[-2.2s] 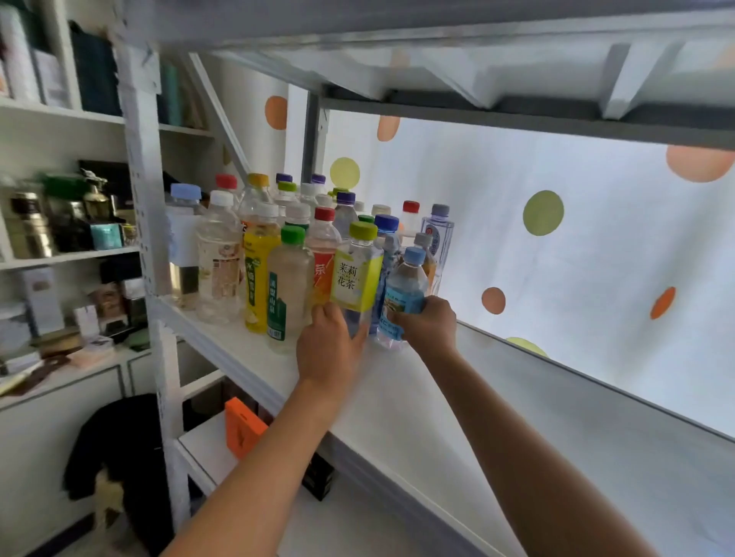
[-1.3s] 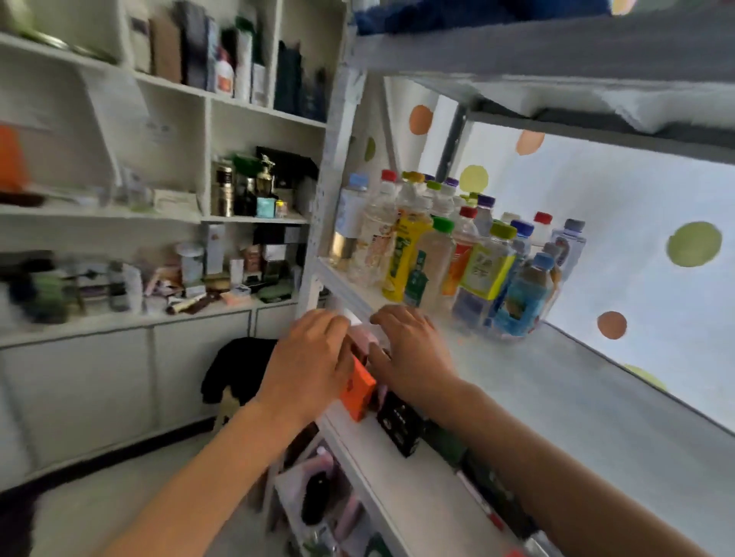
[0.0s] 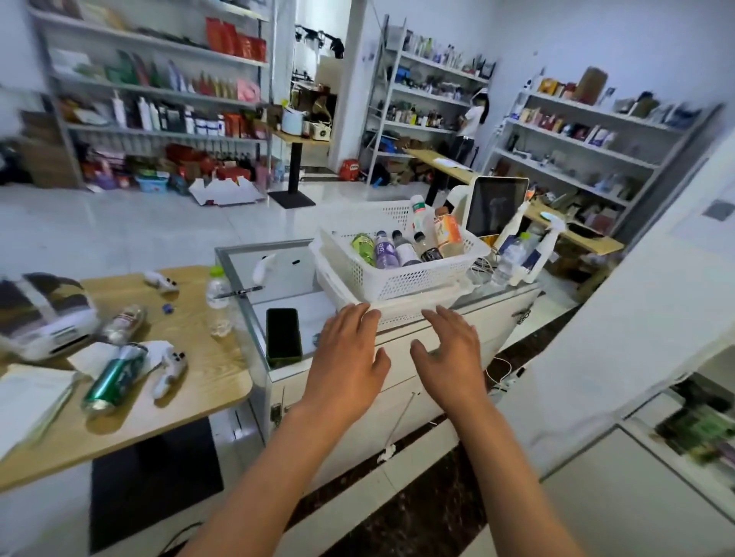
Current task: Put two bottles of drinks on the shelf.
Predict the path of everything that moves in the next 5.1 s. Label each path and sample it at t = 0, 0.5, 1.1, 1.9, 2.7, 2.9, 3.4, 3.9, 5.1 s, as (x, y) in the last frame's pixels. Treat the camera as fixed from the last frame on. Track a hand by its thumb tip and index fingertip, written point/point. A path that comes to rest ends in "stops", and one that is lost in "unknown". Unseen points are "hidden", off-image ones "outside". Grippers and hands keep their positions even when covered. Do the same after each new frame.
green plum tea bottle: (364, 248) (364, 248) (371, 252) (367, 258) (367, 259) (365, 257) (384, 206) (439, 196) hidden
water bottle with purple label: (385, 250) (385, 250) (385, 250) (390, 246) (391, 244) (389, 245) (407, 205) (473, 195) hidden
left hand: (383, 344)/(378, 302) (411, 253)/(405, 235) (375, 244)/(359, 242) (383, 260)/(365, 255) (386, 264)/(362, 260) (383, 263)/(361, 257) (399, 222)/(380, 209) (447, 220)/(433, 200) unknown
right hand: (414, 342)/(423, 311) (424, 264)/(421, 249) (399, 248)/(399, 245) (382, 255)/(381, 258) (381, 255)/(390, 250) (380, 256)/(389, 253) (396, 226)/(402, 212) (451, 217)/(474, 200) unknown

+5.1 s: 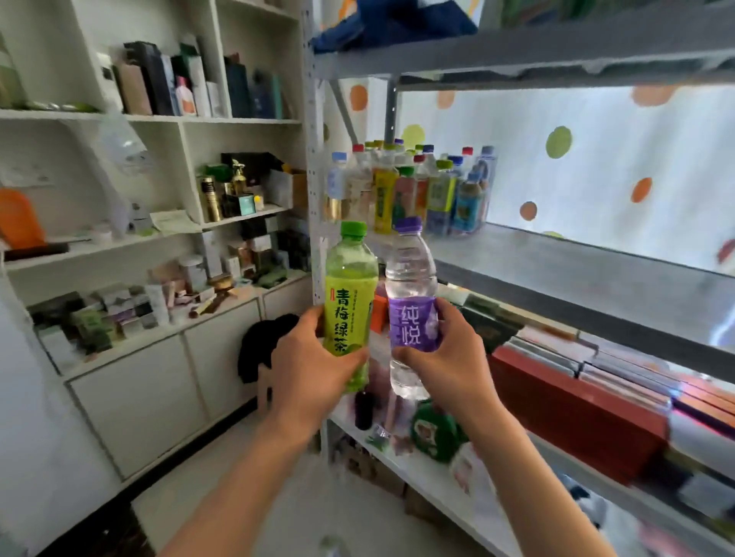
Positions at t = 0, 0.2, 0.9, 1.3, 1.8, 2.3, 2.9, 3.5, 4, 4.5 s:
green plum tea bottle: (349, 306) (394, 287) (418, 234) (422, 207) (432, 203) (431, 200) (430, 215) (430, 215) hidden hidden
water bottle with purple label: (412, 310) (459, 297) (461, 237) (471, 205) (477, 201) (466, 198) (469, 195) hidden hidden hidden
left hand: (374, 347)/(341, 306) (416, 326)/(389, 290) (428, 259)/(412, 234) (437, 228)/(418, 208) (444, 222)/(429, 208) (440, 223)/(418, 208) (441, 224)/(420, 207) (265, 299)/(252, 288) outside outside
right hand: (391, 354)/(415, 306) (435, 339)/(461, 295) (441, 265)/(473, 234) (456, 232)/(480, 206) (462, 223)/(483, 205) (450, 219)/(475, 198) (451, 234)/(463, 212) (286, 296)/(278, 290) outside outside

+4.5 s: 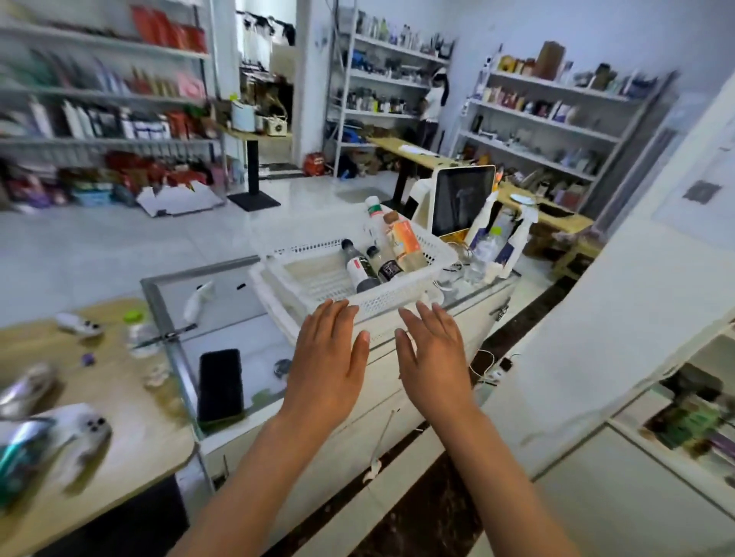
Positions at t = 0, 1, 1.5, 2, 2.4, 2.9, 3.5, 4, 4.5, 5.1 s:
tall dark bottle with black cap: (359, 266) (367, 261) (358, 266) (357, 266) (353, 218) (428, 232) (589, 429) outside hidden hidden
small Pepsi bottle: (385, 264) (386, 259) (381, 264) (383, 259) (396, 209) (477, 257) (675, 542) hidden hidden hidden
left hand: (364, 331)/(354, 308) (375, 266)/(355, 269) (368, 280)/(343, 272) (368, 282)/(344, 269) (358, 248)/(346, 239) (430, 277)/(423, 251) (569, 507)/(561, 446) outside unknown
right hand: (401, 331)/(403, 312) (399, 262)/(395, 260) (379, 279)/(389, 266) (379, 271)/(392, 263) (385, 231)/(392, 217) (450, 275)/(482, 267) (601, 542)/outside unknown

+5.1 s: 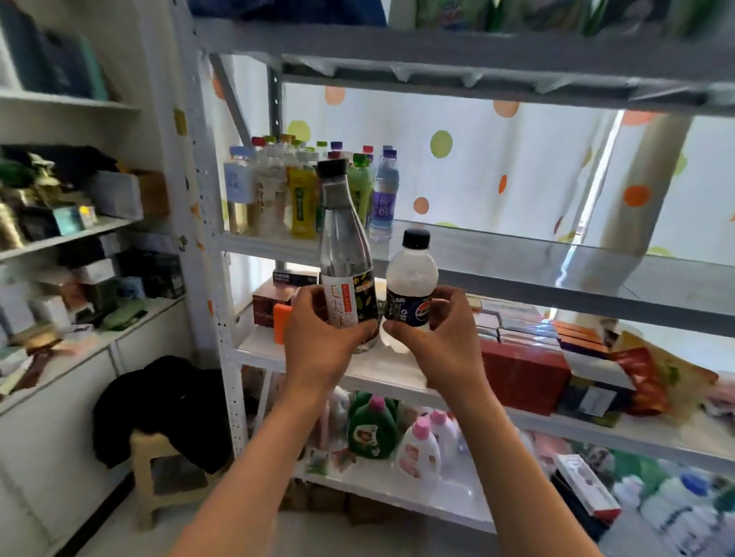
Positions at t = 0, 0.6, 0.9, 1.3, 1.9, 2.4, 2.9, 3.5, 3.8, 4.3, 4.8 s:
tall dark bottle with black cap: (346, 260) (395, 187) (394, 192) (384, 199) (383, 196) (383, 196) (390, 205) (390, 205) hidden hidden hidden
small Pepsi bottle: (410, 291) (424, 201) (427, 207) (421, 203) (408, 199) (402, 198) (429, 186) hidden hidden hidden hidden
left hand: (380, 323)/(339, 290) (412, 219)/(387, 207) (404, 225)/(389, 212) (394, 229)/(375, 216) (393, 230)/(373, 214) (393, 230)/(369, 211) (400, 238)/(376, 211) (210, 416)/(171, 378) unknown
right hand: (384, 326)/(423, 292) (416, 224)/(420, 210) (417, 225)/(420, 214) (412, 220)/(416, 211) (398, 211)/(411, 204) (392, 212)/(406, 203) (422, 209)/(423, 203) (226, 354)/(209, 336) outside unknown

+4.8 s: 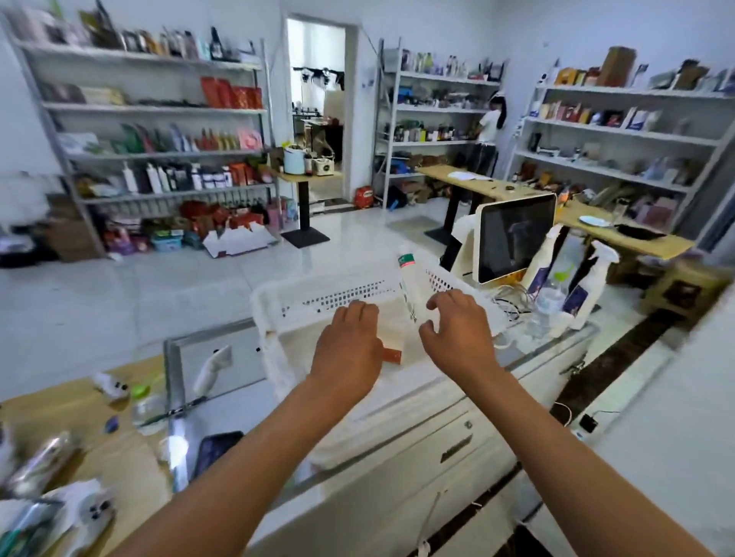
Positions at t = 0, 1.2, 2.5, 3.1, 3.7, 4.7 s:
oolong tea bottle with orange label: (390, 353) (402, 337) (395, 285) (413, 241) (636, 395) hidden
clear tea bottle with green neck band: (416, 292) (417, 279) (418, 284) (455, 244) outside hidden
left hand: (370, 337)/(374, 311) (376, 357)/(375, 325) (407, 309)/(381, 288) (424, 271)/(400, 241) (647, 454)/(632, 389) unknown
right hand: (430, 322)/(431, 307) (411, 303)/(426, 284) (417, 311)/(423, 292) (442, 277)/(472, 256) (695, 469)/outside unknown

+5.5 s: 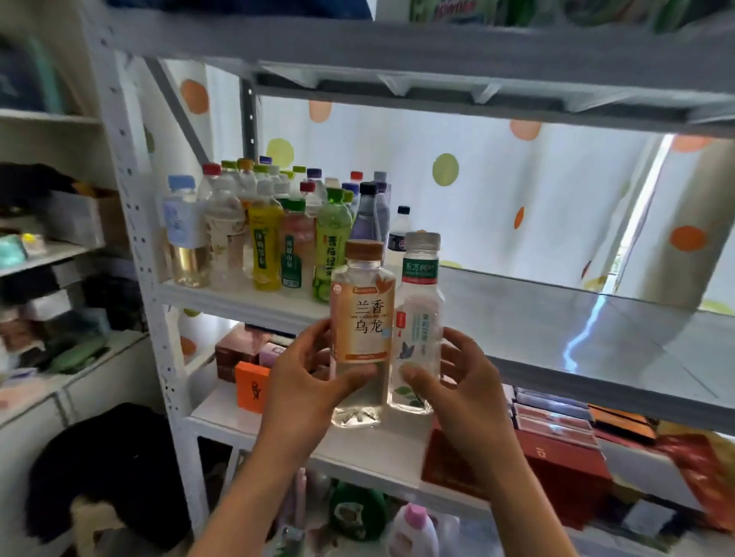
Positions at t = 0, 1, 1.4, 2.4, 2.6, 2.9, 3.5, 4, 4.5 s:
oolong tea bottle with orange label: (362, 333) (433, 255) (434, 250) (408, 235) (410, 234) (410, 234) (410, 234) hidden hidden
clear tea bottle with green neck band: (417, 323) (431, 229) (418, 223) (433, 221) (433, 221) (433, 221) hidden hidden hidden
left hand: (377, 369)/(345, 317) (442, 274)/(414, 250) (438, 270)/(409, 243) (409, 261)/(400, 263) (412, 257)/(401, 263) (423, 286)/(418, 287) (339, 417)/(334, 456) outside outside
right hand: (402, 371)/(429, 332) (411, 257)/(417, 246) (396, 251)/(405, 237) (426, 271)/(423, 256) (429, 280)/(422, 263) (431, 288)/(422, 276) (379, 404)/(361, 390) outside outside

